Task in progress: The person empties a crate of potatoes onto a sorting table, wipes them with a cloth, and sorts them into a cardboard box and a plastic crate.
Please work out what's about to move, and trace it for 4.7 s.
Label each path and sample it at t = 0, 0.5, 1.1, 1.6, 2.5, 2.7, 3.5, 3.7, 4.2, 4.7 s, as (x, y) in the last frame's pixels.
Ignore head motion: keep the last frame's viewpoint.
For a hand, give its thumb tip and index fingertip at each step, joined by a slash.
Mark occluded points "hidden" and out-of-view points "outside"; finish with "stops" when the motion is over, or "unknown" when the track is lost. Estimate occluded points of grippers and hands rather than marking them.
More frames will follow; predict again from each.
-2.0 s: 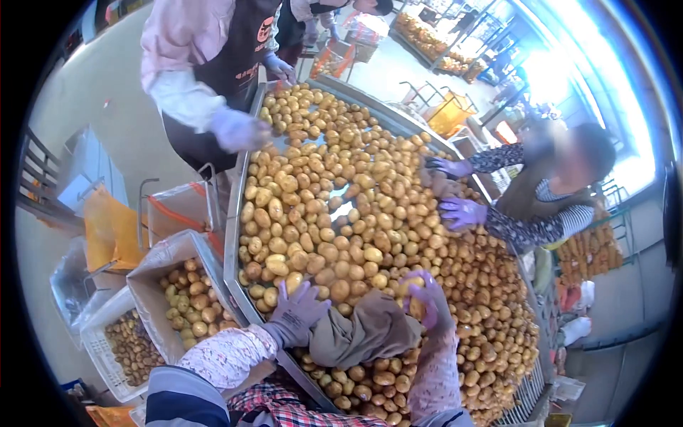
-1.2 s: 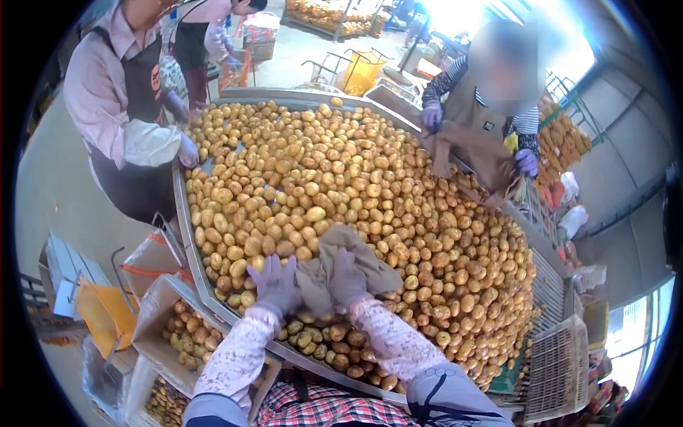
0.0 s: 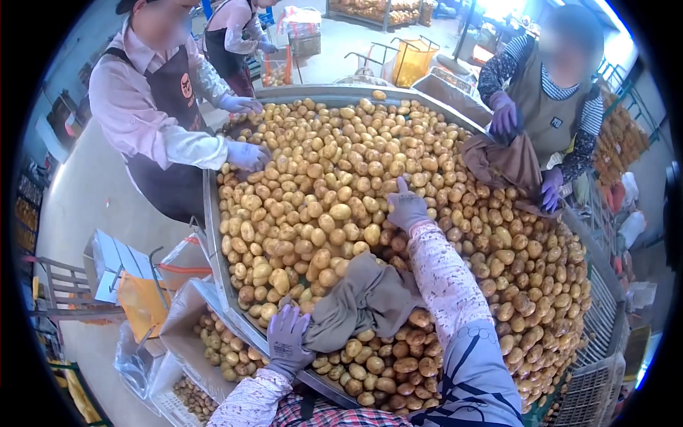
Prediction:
large tan potato: hidden hidden (312, 317) (311, 310) (217, 371) (215, 389) (215, 407) (219, 404) hidden hidden
oblong yellow potato: hidden hidden (332, 338) (317, 336) (259, 415) (263, 417) hidden hidden hidden hidden
small round potato: hidden hidden hidden hidden hidden hidden hidden hidden (266, 385) (192, 409)
left hand: (312, 345)/(308, 315) (316, 343)/(308, 314) (295, 294)/(318, 279) (290, 302)/(318, 289) (201, 368)/(207, 357) (202, 386)/(208, 377) (229, 417)/(190, 391) (222, 412)/(215, 393) (235, 379)/(263, 368) (183, 412)/(189, 396)
right hand: (390, 217)/(389, 203) (370, 215)/(374, 202) (308, 293)/(313, 276) (389, 197)/(387, 192) (346, 347)/(344, 332) (352, 354)/(352, 340) (318, 373)/(316, 362) (315, 377)/(312, 365) (295, 354)/(300, 323) (329, 338)/(335, 325)

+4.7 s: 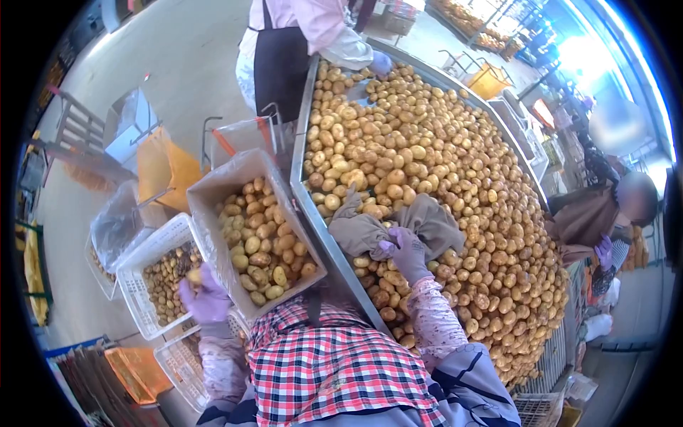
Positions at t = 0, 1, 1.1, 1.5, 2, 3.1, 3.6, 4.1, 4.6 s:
grey-brown cloth: (397, 227) (427, 195) (428, 192) (424, 242) (431, 236) (439, 247) (454, 230) (440, 219) (457, 266)
small oval potato: hidden (365, 181) (364, 175) (219, 235) hidden hidden hidden hidden hidden
left hand: (180, 279)/(199, 261) (364, 184)/(369, 174) (367, 173)/(366, 167) (209, 226)/(220, 218) (221, 222)/(228, 212) (347, 215)/(346, 191) (347, 214)/(345, 192) (348, 212)/(343, 191) (399, 286)/(415, 255)
right hand: (383, 241)/(392, 233) (427, 189)/(451, 173) (433, 188)/(452, 173) (449, 243)/(455, 234) (434, 259)/(450, 236) (472, 247)/(476, 238) (480, 189)/(495, 179) (413, 194)/(422, 178) (450, 284)/(475, 256)

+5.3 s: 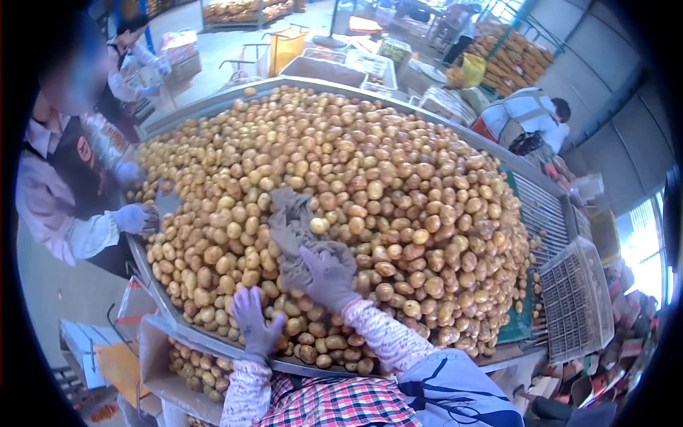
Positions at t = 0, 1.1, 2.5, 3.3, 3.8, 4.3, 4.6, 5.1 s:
grey-brown cloth: (301, 243) (302, 273) (302, 273) (301, 277) (300, 273) (336, 281) (311, 253) (331, 288)
large pale potato: hidden hidden (243, 309) (191, 367) hidden hidden hidden hidden
left hand: (283, 318)/(254, 290) (287, 337)/(274, 315) (248, 326)/(235, 289) (197, 380)/(178, 367) (297, 316)/(269, 288) (315, 317)/(297, 278) (279, 245)/(265, 211) (289, 324)/(275, 297)
right hand: (298, 272)/(306, 254) (366, 170)/(371, 167) (310, 289)/(311, 288) (314, 260)/(316, 237) (298, 279)/(297, 267) (319, 278)/(339, 235) (293, 187)/(321, 169) (337, 311)/(340, 277)

